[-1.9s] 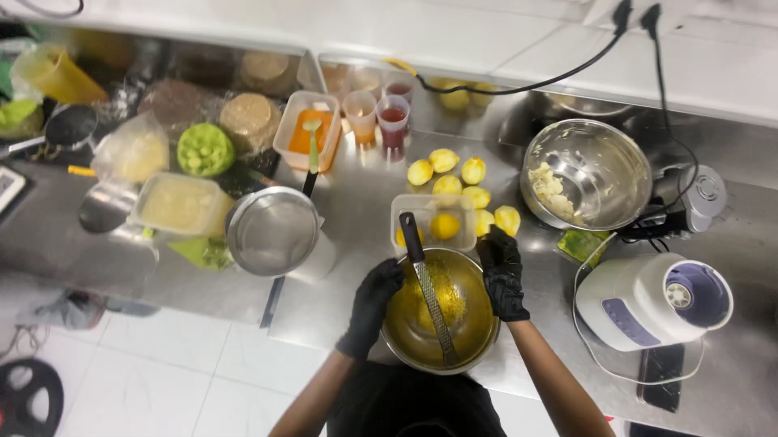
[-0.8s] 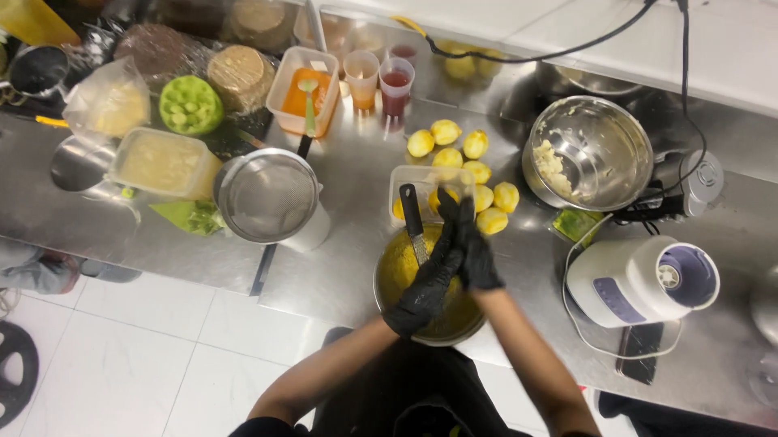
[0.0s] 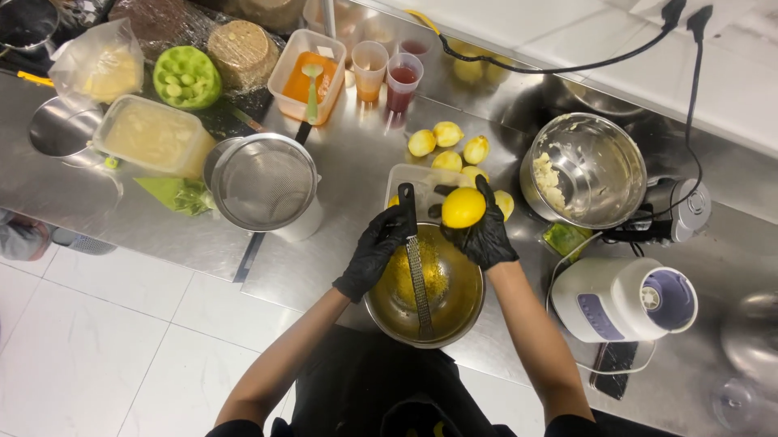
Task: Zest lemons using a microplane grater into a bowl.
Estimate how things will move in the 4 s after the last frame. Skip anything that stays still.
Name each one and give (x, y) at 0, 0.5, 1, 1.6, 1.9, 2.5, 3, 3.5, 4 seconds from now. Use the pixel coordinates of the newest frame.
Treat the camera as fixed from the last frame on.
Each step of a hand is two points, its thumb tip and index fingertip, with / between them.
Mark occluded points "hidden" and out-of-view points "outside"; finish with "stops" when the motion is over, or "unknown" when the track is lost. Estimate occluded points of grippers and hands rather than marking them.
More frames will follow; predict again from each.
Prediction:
yellow lemon: (463, 208) (456, 227) (416, 209) (412, 243) (413, 241) (411, 221) (415, 263) (430, 248) (429, 229)
black-handled microplane grater: (416, 261) (419, 219) (412, 231) (409, 224) (411, 225) (410, 222) (407, 234) stops
left hand: (403, 229)/(400, 209) (452, 245)/(445, 219) (414, 156)/(409, 163) (416, 161)/(406, 177) (417, 165)/(408, 180) (415, 173)/(409, 185) stops
right hand: (469, 181)/(452, 183) (467, 230)/(452, 228) (404, 231)/(423, 202) (399, 260)/(423, 236) (393, 255)/(421, 235) (390, 252)/(417, 229) (393, 280)/(425, 257) (438, 254)/(434, 248) (412, 252)/(437, 230)

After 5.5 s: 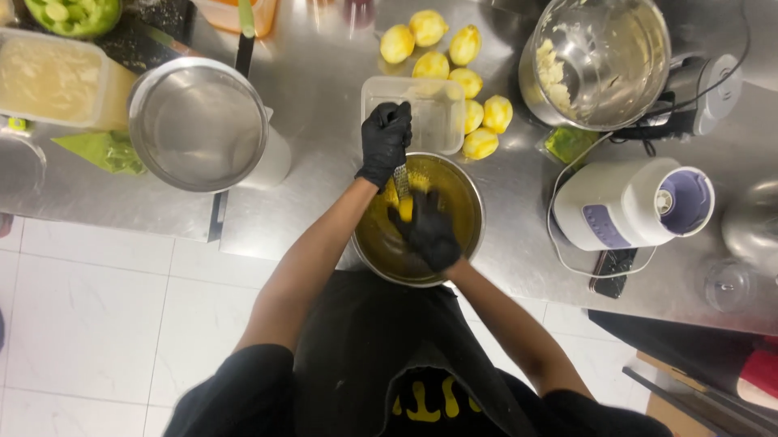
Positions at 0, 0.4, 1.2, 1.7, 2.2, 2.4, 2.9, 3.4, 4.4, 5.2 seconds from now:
yellow lemon: (408, 209) (405, 178) (407, 222) (408, 180) (418, 231) (433, 231) (431, 217) (415, 221) (406, 232) (401, 196)
right hand: (388, 214)/(414, 187) (385, 196)/(415, 174) (389, 222)/(420, 197) (398, 202)/(422, 170) (400, 235)/(429, 209) (427, 221)/(433, 203) (441, 200)/(443, 186) (397, 226)/(426, 196) (392, 236)/(398, 215) (386, 206)/(412, 182)

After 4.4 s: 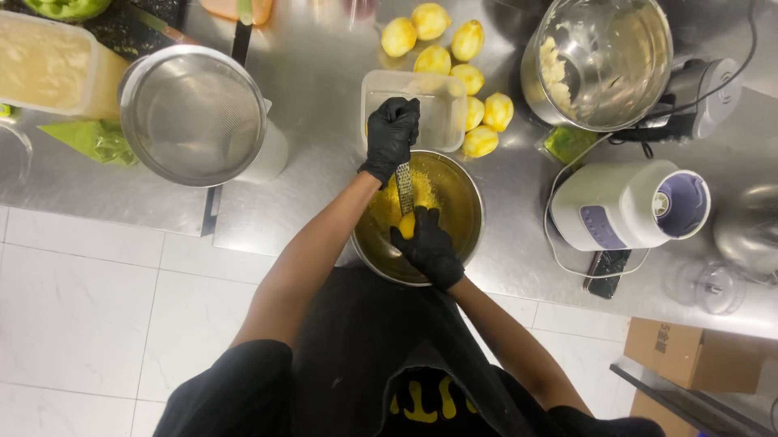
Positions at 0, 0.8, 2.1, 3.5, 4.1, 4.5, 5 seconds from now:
yellow lemon: (410, 226) (406, 190) (411, 216) (430, 206) (414, 192) (417, 223) (418, 170)
right hand: (394, 230)/(402, 209) (390, 199)/(417, 176) (393, 219)/(420, 193) (427, 212)/(433, 175) (398, 198)/(419, 162) (400, 223)/(423, 192) (400, 193)/(430, 159)

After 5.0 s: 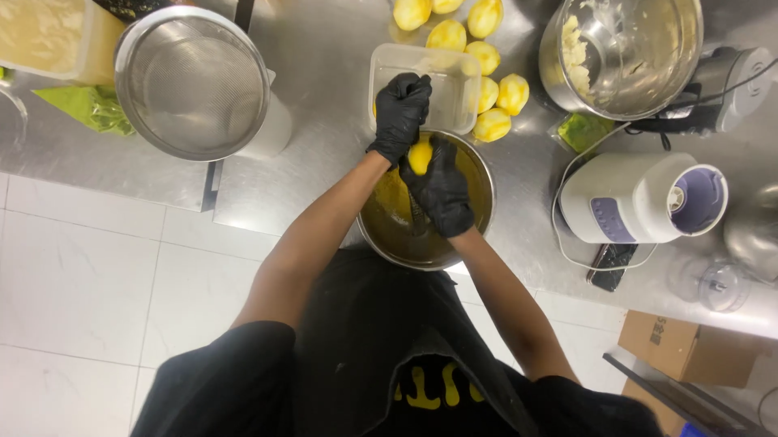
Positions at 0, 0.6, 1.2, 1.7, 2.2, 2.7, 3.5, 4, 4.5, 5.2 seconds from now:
yellow lemon: (421, 158) (412, 174) (419, 192) (422, 179) (415, 189) (433, 198) (444, 199) (440, 206) (427, 184) (412, 177)
left hand: (431, 81)/(419, 106) (429, 90)/(411, 104) (427, 87)/(415, 101) (426, 83)/(417, 96) (419, 82)/(413, 87) (415, 87)/(410, 93) (418, 91)/(409, 102) stops
right hand: (402, 181)/(433, 147) (397, 188)/(425, 161) (402, 204)/(432, 179) (406, 189)/(436, 164) (398, 206)/(427, 179) (442, 196)/(434, 178) (469, 201)/(438, 181) (474, 186)/(452, 182) (413, 201)/(436, 163) (391, 185)/(423, 154)

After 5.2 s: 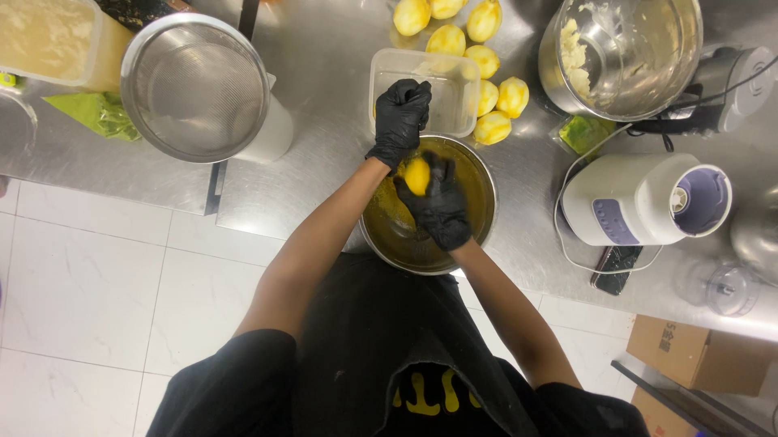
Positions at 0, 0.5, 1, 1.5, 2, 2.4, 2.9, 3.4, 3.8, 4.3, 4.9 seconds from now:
yellow lemon: (418, 176) (421, 165) (420, 189) (413, 187) (412, 185) (420, 161) (424, 214) (462, 206) (428, 177) (418, 166) (417, 198)
right hand: (397, 184)/(428, 153) (405, 181)/(434, 151) (404, 200)/(430, 171) (396, 196)/(424, 162) (396, 198)/(423, 169) (401, 189)/(422, 160) (406, 215)/(431, 190) (494, 185)/(446, 170) (407, 187)/(435, 150) (401, 188)/(429, 149) (395, 205)/(425, 170)

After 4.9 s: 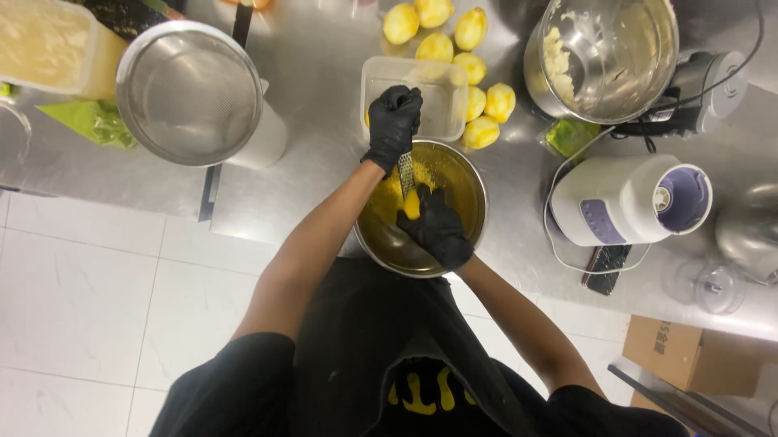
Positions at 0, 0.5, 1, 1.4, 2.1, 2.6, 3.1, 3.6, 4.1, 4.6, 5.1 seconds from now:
yellow lemon: (413, 205) (416, 200) (419, 204) (454, 215) (445, 208) (416, 209) (424, 206) (418, 166) (419, 211) (409, 168) (412, 208)
right hand: (392, 212)/(421, 177) (394, 208)/(424, 173) (403, 222)/(421, 191) (485, 215)/(456, 201) (463, 211)/(437, 183) (398, 209)/(427, 182) (401, 214)/(430, 184) (400, 190)/(434, 157) (402, 217)/(435, 187) (392, 194)/(419, 165) (396, 214)/(425, 189)

